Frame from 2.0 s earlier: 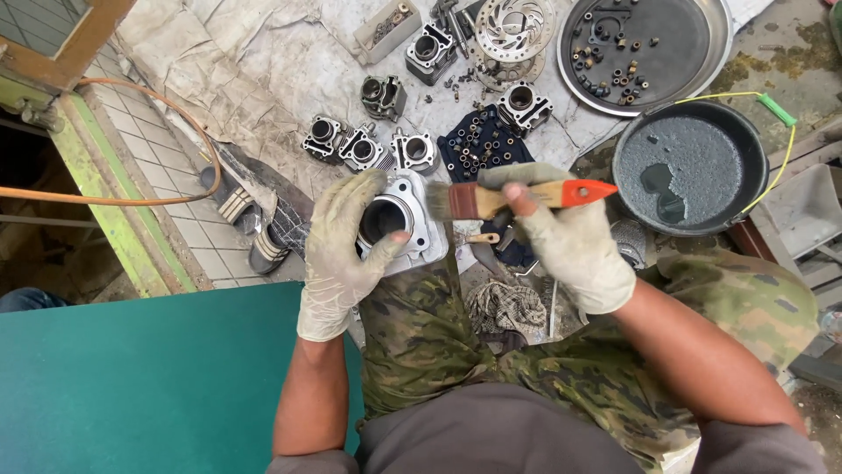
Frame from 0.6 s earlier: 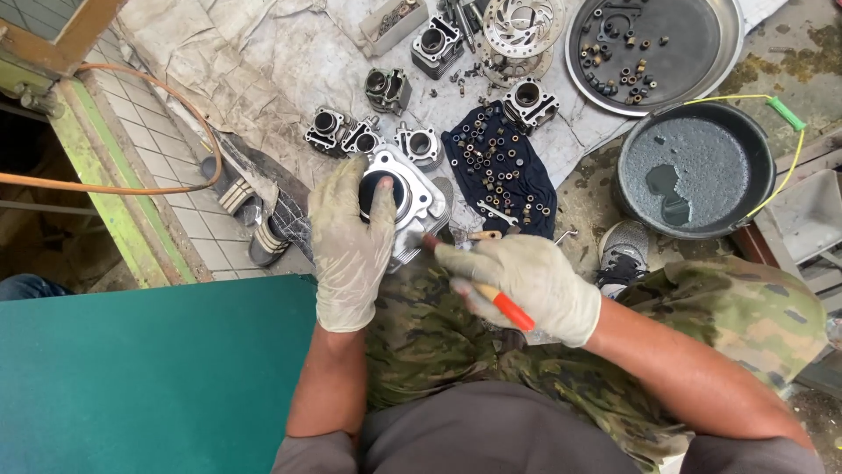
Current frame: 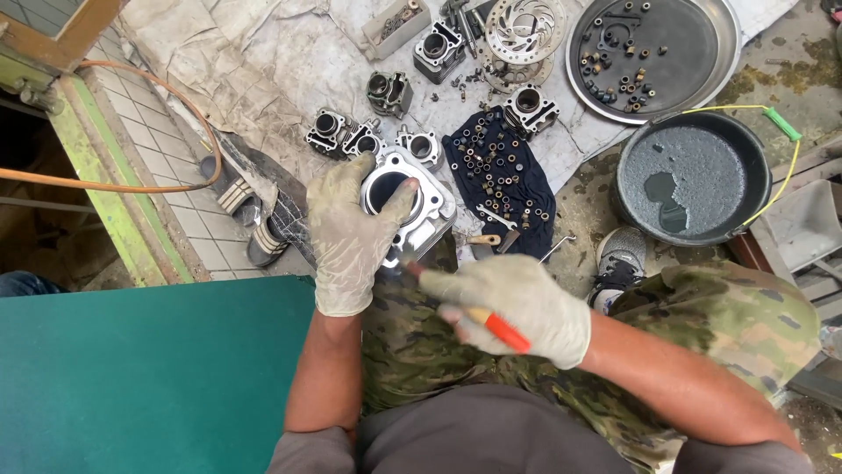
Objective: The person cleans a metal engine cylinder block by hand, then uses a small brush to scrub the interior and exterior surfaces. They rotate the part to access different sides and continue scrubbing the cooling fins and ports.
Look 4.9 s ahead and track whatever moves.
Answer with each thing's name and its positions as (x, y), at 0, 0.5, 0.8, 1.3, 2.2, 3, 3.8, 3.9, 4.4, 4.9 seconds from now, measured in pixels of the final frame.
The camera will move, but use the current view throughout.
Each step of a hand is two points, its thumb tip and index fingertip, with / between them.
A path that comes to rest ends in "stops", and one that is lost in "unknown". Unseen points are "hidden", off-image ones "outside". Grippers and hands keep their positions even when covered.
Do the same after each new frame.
paintbrush with orange-tipped wooden handle: (463, 304) (515, 236) (478, 264) (466, 288) (489, 235) (511, 224) (476, 295) (459, 305) (479, 307) (504, 248)
left hand: (417, 186)/(372, 160) (394, 184)/(363, 165) (364, 172)/(346, 160) (361, 170)/(348, 161) (358, 171)/(346, 164) (359, 170)/(350, 164) (361, 167)/(352, 162) (364, 166)/(355, 159) (360, 167)/(351, 151) (372, 196)/(348, 165)
right hand: (457, 299)/(430, 272) (495, 253)/(481, 223) (475, 249)/(463, 242) (457, 286)/(437, 264) (482, 220)/(475, 228) (498, 215)/(483, 222) (462, 299)/(452, 280) (454, 314)/(442, 293) (467, 320)/(460, 301) (490, 247)/(475, 228)

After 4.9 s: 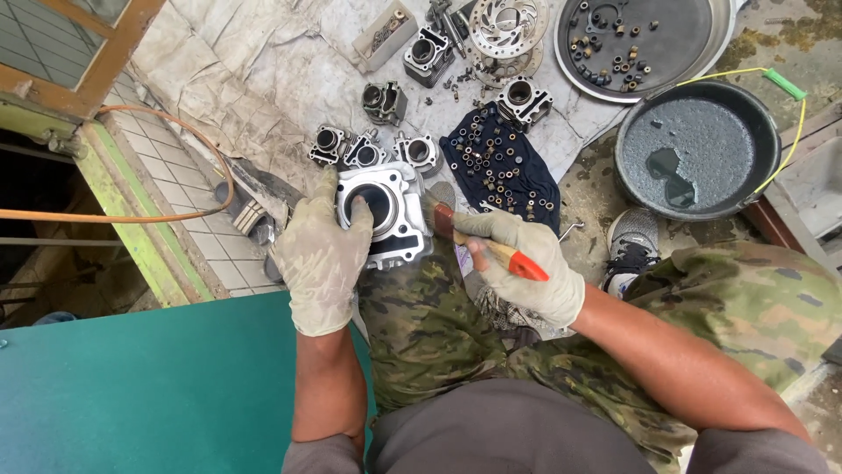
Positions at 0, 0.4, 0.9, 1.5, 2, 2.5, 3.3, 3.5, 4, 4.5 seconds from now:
silver finned engine cylinder block: (382, 215) (383, 213) (378, 210) (379, 198) (378, 196) (374, 197) (372, 195) (373, 194) (378, 191) (381, 191)
paintbrush with orange-tipped wooden handle: (484, 241) (486, 240) (473, 256) (478, 281) (443, 288) (465, 238) (469, 216) (477, 197) (462, 240) (460, 233)
left hand: (359, 205)/(335, 177) (380, 188)/(390, 155) (343, 194)/(338, 166) (352, 196)/(354, 157) (355, 177)/(335, 180) (347, 182)/(332, 178) (338, 176)/(327, 186) (343, 176)/(329, 184) (348, 179)/(335, 179) (350, 183)/(337, 179)
right hand: (470, 242)/(455, 225) (472, 237)/(458, 224) (455, 259)/(439, 246) (464, 282)/(450, 264) (434, 283)/(413, 266) (445, 234)/(431, 226) (457, 199)/(449, 208) (459, 188)/(451, 198) (451, 216)/(443, 229) (449, 223)/(440, 237)

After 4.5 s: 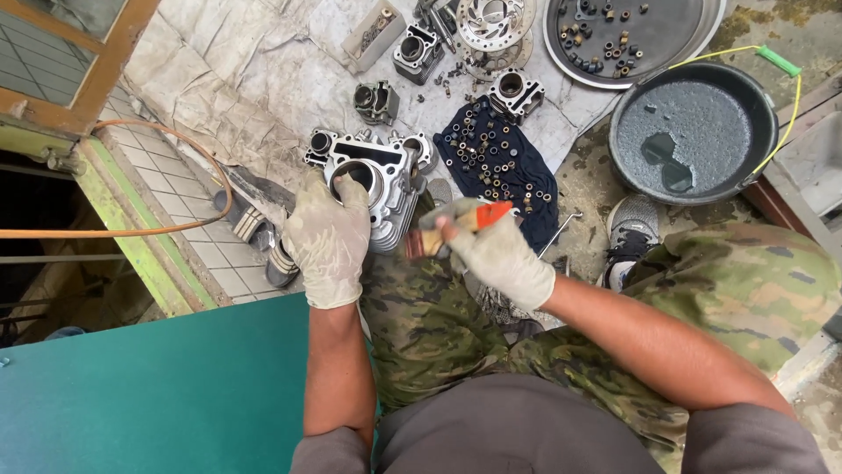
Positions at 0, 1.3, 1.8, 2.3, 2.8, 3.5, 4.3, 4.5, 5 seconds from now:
silver finned engine cylinder block: (371, 192) (372, 191) (371, 193) (375, 189) (379, 195) (383, 193) (387, 198) (388, 197) (396, 201)
paintbrush with orange-tipped wooden handle: (450, 230) (422, 319) (480, 198) (455, 252) (481, 192) (463, 240) (470, 240) (502, 203) (522, 182)
left hand: (340, 186)/(327, 183) (341, 179)/(330, 180) (341, 183)/(329, 179) (343, 183)/(329, 177) (348, 187)/(329, 171) (356, 195)/(334, 168) (356, 199)/(336, 169) (360, 201)/(341, 167) (369, 206)/(356, 170)
right hand: (439, 220)/(431, 235) (405, 313)/(391, 303) (466, 193)/(458, 198) (441, 236)/(432, 233) (467, 202)/(452, 193) (455, 243)/(435, 228) (462, 249)/(454, 239) (492, 211)/(480, 198) (499, 187)/(491, 176)

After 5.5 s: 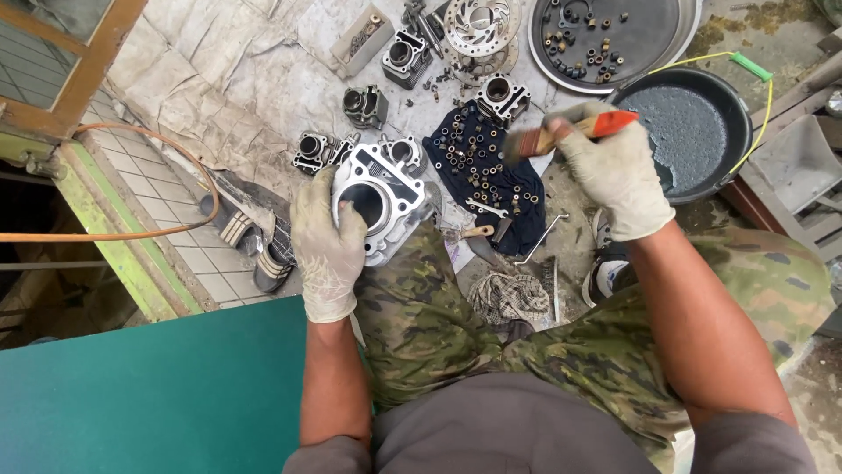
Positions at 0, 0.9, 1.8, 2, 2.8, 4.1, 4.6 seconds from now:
silver finned engine cylinder block: (379, 203) (367, 224) (405, 252) (408, 259) (396, 261) (379, 254) (382, 254)
paintbrush with orange-tipped wooden handle: (566, 134) (487, 255) stops
small piece of gray sandpaper: hidden hidden (500, 211) (494, 211) (453, 236) (430, 253) (435, 223)
left hand: (344, 202)/(334, 168) (349, 218)/(314, 174) (389, 283)/(355, 201) (397, 291)/(357, 213) (393, 294)/(336, 218) (372, 251)/(353, 220) (374, 249)/(361, 221)
right hand: (542, 131)/(544, 136) (501, 232)/(508, 216) (508, 215)/(488, 192) (500, 214)/(482, 194) (437, 242)/(442, 235) (424, 272)/(420, 243) (452, 247)/(438, 233)

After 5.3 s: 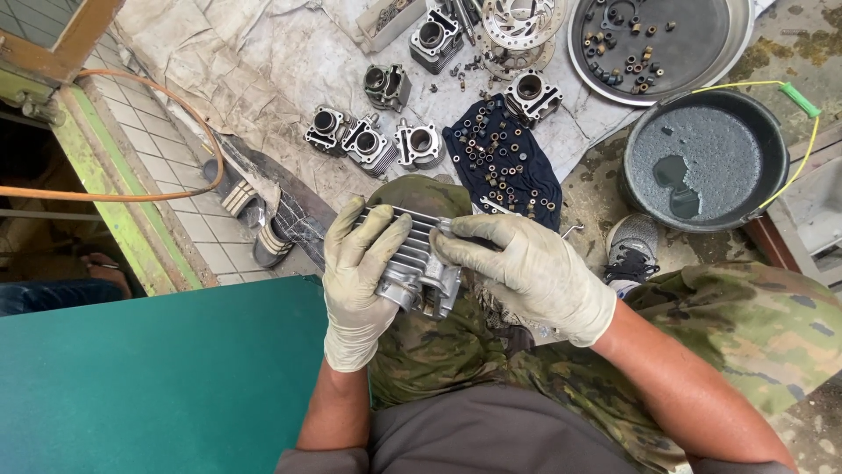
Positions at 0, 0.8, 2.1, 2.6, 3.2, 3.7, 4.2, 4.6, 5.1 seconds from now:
small piece of gray sandpaper: (443, 233) (446, 270) (459, 256) (455, 254) (440, 287) (446, 283) (456, 271) (459, 252) (455, 260)
left hand: (415, 254)/(408, 222) (430, 266)/(422, 225) (410, 250)/(405, 222) (412, 251)/(405, 222) (410, 246)/(403, 218) (416, 254)/(409, 225) (422, 260)/(415, 228) (418, 260)/(411, 230) (414, 255)/(406, 229)
right hand: (469, 258)/(441, 240) (485, 271)/(446, 263) (491, 263)/(476, 254) (475, 267)/(453, 257) (474, 281)/(444, 275) (484, 274)/(441, 273) (473, 270)/(453, 262) (477, 262)/(453, 263) (475, 261)/(456, 259)

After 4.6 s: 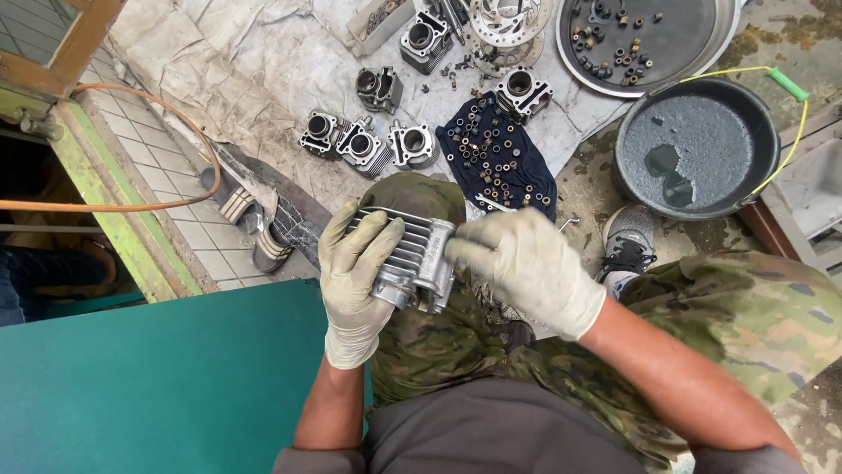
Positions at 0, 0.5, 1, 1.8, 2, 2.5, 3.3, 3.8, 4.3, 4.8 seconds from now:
small piece of gray sandpaper: (450, 249) (446, 257) (440, 284) (440, 285) (450, 256) (465, 234) (440, 283) (448, 280) (446, 292) (422, 300)
left hand: (410, 258)/(401, 229) (405, 253)/(396, 228) (405, 254)/(402, 227) (408, 256)/(403, 227) (409, 255)/(403, 226) (415, 262)/(407, 228) (410, 258)/(403, 228) (410, 263)/(407, 234) (407, 306)/(410, 255) (411, 289)/(406, 240)
right hand: (468, 258)/(444, 260) (466, 257)/(447, 256) (478, 265)/(438, 271) (468, 266)/(435, 271) (474, 257)/(446, 258) (485, 237)/(464, 235) (478, 269)/(443, 266) (479, 269)/(447, 265) (476, 297)/(445, 294) (439, 311)/(423, 297)

